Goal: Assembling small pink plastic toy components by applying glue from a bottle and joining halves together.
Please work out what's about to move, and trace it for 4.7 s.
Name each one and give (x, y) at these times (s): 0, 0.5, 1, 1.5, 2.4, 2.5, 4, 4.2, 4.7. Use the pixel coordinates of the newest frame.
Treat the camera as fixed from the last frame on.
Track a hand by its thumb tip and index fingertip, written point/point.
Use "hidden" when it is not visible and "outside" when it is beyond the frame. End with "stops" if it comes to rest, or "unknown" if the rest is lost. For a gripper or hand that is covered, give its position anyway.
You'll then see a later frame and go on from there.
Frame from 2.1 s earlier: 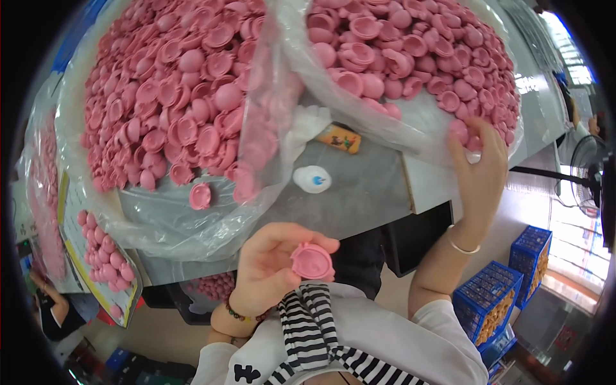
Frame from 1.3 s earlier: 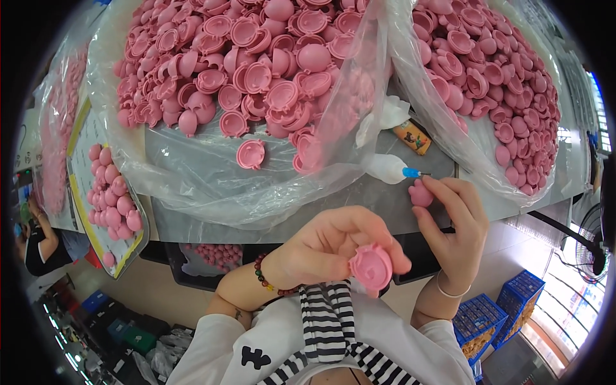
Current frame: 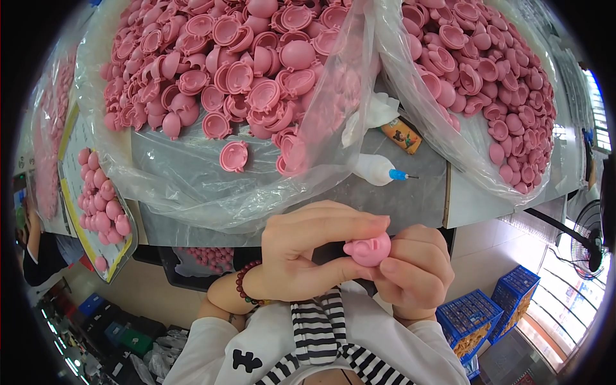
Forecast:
white glue bottle with blue nozzle: (376, 170) (376, 170) (449, 213) (438, 221) (461, 247) (460, 248) (471, 230) (458, 262) (412, 240)
pink rimmed toy half: (362, 248) (323, 262) (243, 286) hidden hidden hidden hidden hidden hidden
pink domed toy half: (373, 248) (327, 261) (249, 287) hidden hidden hidden hidden hidden hidden
pink rimmed toy half: (234, 156) (234, 156) (234, 156) (243, 154) hidden hidden hidden (318, 247) (338, 244)
left hand: (372, 281)/(375, 225) (289, 295)/(343, 237) (230, 297)/(237, 245) (230, 171)/(227, 148) (351, 251)/(371, 239) (352, 253)/(373, 240) (383, 235)/(390, 226) (275, 176)/(323, 243) (368, 251)/(386, 205)
right hand: (368, 264)/(386, 259) (369, 188)/(401, 147) (434, 222)/(449, 192) (419, 236)/(435, 200) (464, 285)/(460, 198) (468, 284)/(460, 198) (484, 250)/(473, 181) (449, 303)/(456, 221) (385, 261)/(418, 204)

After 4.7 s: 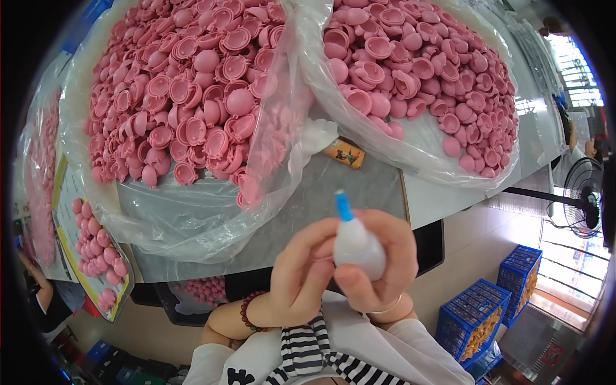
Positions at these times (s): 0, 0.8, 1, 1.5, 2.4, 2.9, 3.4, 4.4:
white glue bottle with blue nozzle: (357, 247) (404, 304) (395, 302) (404, 294) (327, 188) (337, 183) stops
pink rimmed toy half: (287, 260) (315, 253) (316, 252) (314, 256) (310, 290) (313, 285) (329, 267) (322, 255)
pink domed toy half: hidden hidden hidden hidden hidden (438, 153) (378, 214) (335, 254)
left hand: (326, 264)/(336, 220) (312, 284)/(310, 236) (313, 283)/(307, 236) (312, 287)/(307, 238) (296, 301)/(295, 288) (288, 285)/(323, 258) (328, 298)/(325, 244) (340, 287)/(332, 233)
right hand: (337, 269)/(359, 215) (398, 364)/(387, 277) (383, 359)/(378, 274) (408, 355)/(386, 259) (337, 202)/(350, 171) (433, 162)/(432, 151) (381, 232)/(385, 203) (339, 269)/(340, 262)

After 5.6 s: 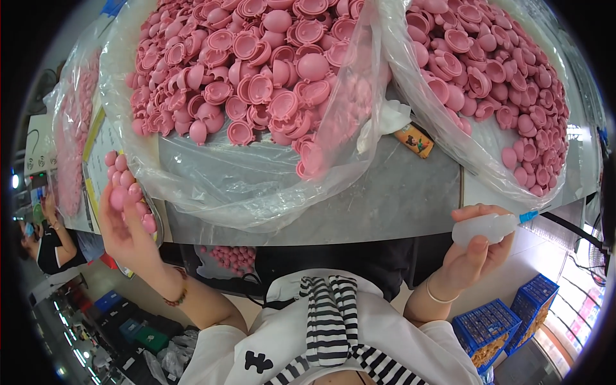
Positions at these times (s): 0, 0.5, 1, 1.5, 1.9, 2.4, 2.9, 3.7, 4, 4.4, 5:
white glue bottle with blue nozzle: (486, 229) (459, 243) (436, 271) (470, 269) (447, 309) (452, 299) (447, 284) (417, 164) stops
pink rimmed toy half: (241, 133) (239, 148) (367, 252) (377, 248) (372, 243) (374, 244) (368, 244) (356, 263) (361, 254) (353, 244) (365, 244)
pink domed toy half: (509, 158) (509, 158) (509, 158) (509, 158) (509, 158) (509, 158) (509, 158) (504, 153) (502, 151) (501, 150) (424, 207)
left hand: (132, 201)/(119, 187) (252, 164)/(239, 142) (364, 265)/(377, 251) (360, 273)/(374, 219) (354, 268)/(363, 218) (356, 270)/(365, 219) (356, 271)/(364, 221) (333, 262)/(370, 232) (344, 269)/(368, 219) (336, 260)/(359, 208) (351, 267)/(362, 205)
right hand: (482, 239)/(489, 209) (451, 260)/(459, 223) (431, 297)/(417, 248) (454, 313)/(476, 235) (427, 368)/(431, 276) (423, 352)/(431, 266) (437, 348)/(429, 250) (471, 165)/(495, 145) (495, 147)/(501, 135) (502, 156)/(508, 140) (426, 225)/(444, 195)

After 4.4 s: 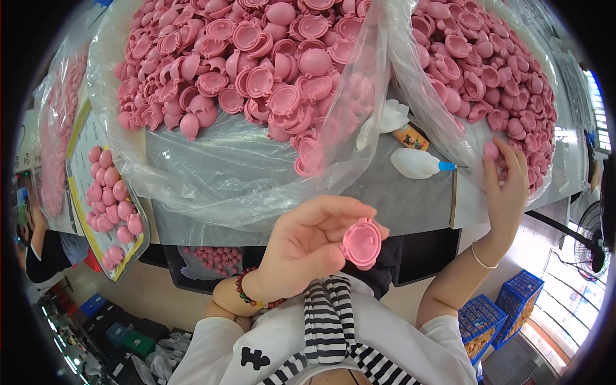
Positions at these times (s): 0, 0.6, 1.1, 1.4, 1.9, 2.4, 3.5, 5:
white glue bottle with blue nozzle: (417, 164) (417, 164) (417, 164) (417, 164) (417, 164) (417, 164) (469, 224) (469, 253)
pink rimmed toy half: (362, 244) (372, 244) (380, 248) (380, 248) (377, 240) (366, 238) (101, 198) hidden
pink domed toy half: (492, 151) (422, 204) (396, 245) (397, 243) (388, 236) (380, 234) (104, 198) hidden
pink rimmed toy half: (190, 126) (190, 126) (190, 126) (190, 126) (190, 126) (190, 126) (190, 126) (376, 232)
left hand: (345, 260)/(361, 206) (357, 266)/(364, 204) (371, 264)/(377, 230) (371, 269)/(377, 232) (374, 279)/(384, 218) (373, 258)/(378, 219) (110, 195)/(95, 185) (352, 262)/(365, 208)
right hand: (493, 157)/(499, 142) (421, 223)/(439, 193) (377, 264)/(399, 227) (379, 266)/(399, 228) (380, 250)/(402, 234) (376, 249)/(391, 240) (478, 237)/(465, 196) (452, 307)/(459, 233)

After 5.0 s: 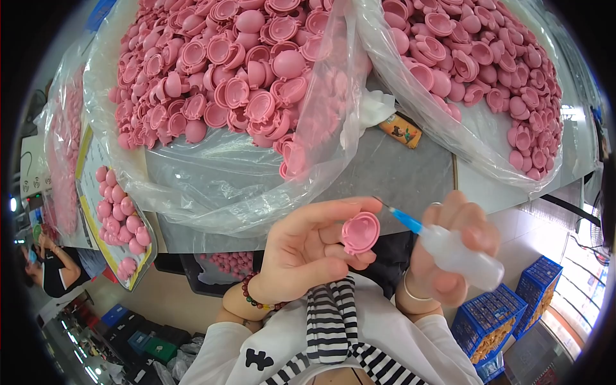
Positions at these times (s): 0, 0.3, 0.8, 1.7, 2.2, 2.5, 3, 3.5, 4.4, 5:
white glue bottle with blue nozzle: (458, 255) (433, 300) (438, 297) (454, 195) (388, 149) (388, 149) (388, 149) (388, 149) (400, 160) (428, 194)
pink rimmed toy half: (360, 233) (355, 238) (356, 240) (339, 252) (349, 261) (356, 258) (356, 237) (364, 241) (320, 268) (161, 261)
pink domed toy half: hidden hidden hidden hidden (500, 110) (447, 177) (413, 196) (377, 240) (327, 267) (164, 261)
left hand: (340, 264)/(349, 209) (341, 265)/(346, 212) (341, 267)/(347, 215) (329, 270)/(323, 232) (317, 265)/(354, 220) (336, 259)/(356, 218) (356, 266)/(354, 213) (362, 260)/(365, 217) (297, 312)/(338, 249) (173, 284)/(147, 230)
right hand: (443, 313)/(450, 231) (417, 371)/(420, 264) (415, 355)/(424, 257) (439, 221)/(457, 167) (493, 115)/(501, 97) (443, 182)/(454, 146) (415, 218)/(424, 187) (370, 253)/(384, 224) (380, 174)/(406, 141) (406, 203)/(424, 186)

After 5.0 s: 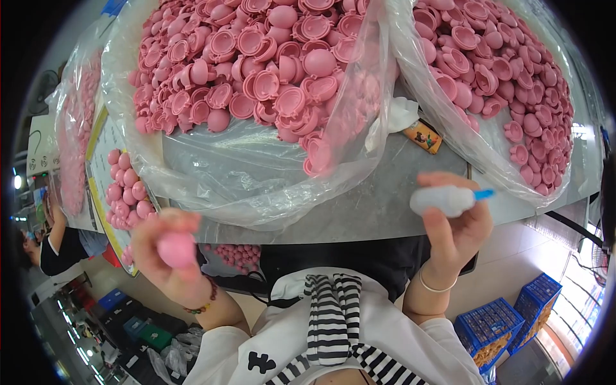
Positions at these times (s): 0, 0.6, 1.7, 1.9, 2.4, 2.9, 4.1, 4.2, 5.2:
white glue bottle with blue nozzle: (444, 200) (462, 166) stops
crumpled white tissue: (397, 116) (397, 116) (425, 224) (388, 155) (395, 120) stops
pink rimmed toy half: (175, 249) (342, 254) (338, 243) (260, 245) hidden hidden hidden hidden hidden
pink domed toy half: (178, 249) (344, 252) (341, 241) (264, 244) hidden hidden hidden hidden hidden
left hand: (187, 274)/(161, 217) (354, 292)/(345, 233) (351, 257)/(337, 226) (290, 255)/(252, 225) (148, 215)/(123, 192) (363, 359)/(359, 382) (370, 324)/(391, 315) (362, 327)/(375, 316) (349, 332)/(375, 316)
right hand: (422, 207)/(439, 192) (413, 197)/(429, 195) (406, 244)/(418, 247) (382, 191)/(383, 170) (341, 281)/(329, 274) (278, 323)/(278, 234) (279, 384)/(278, 375) outside/(277, 377) outside

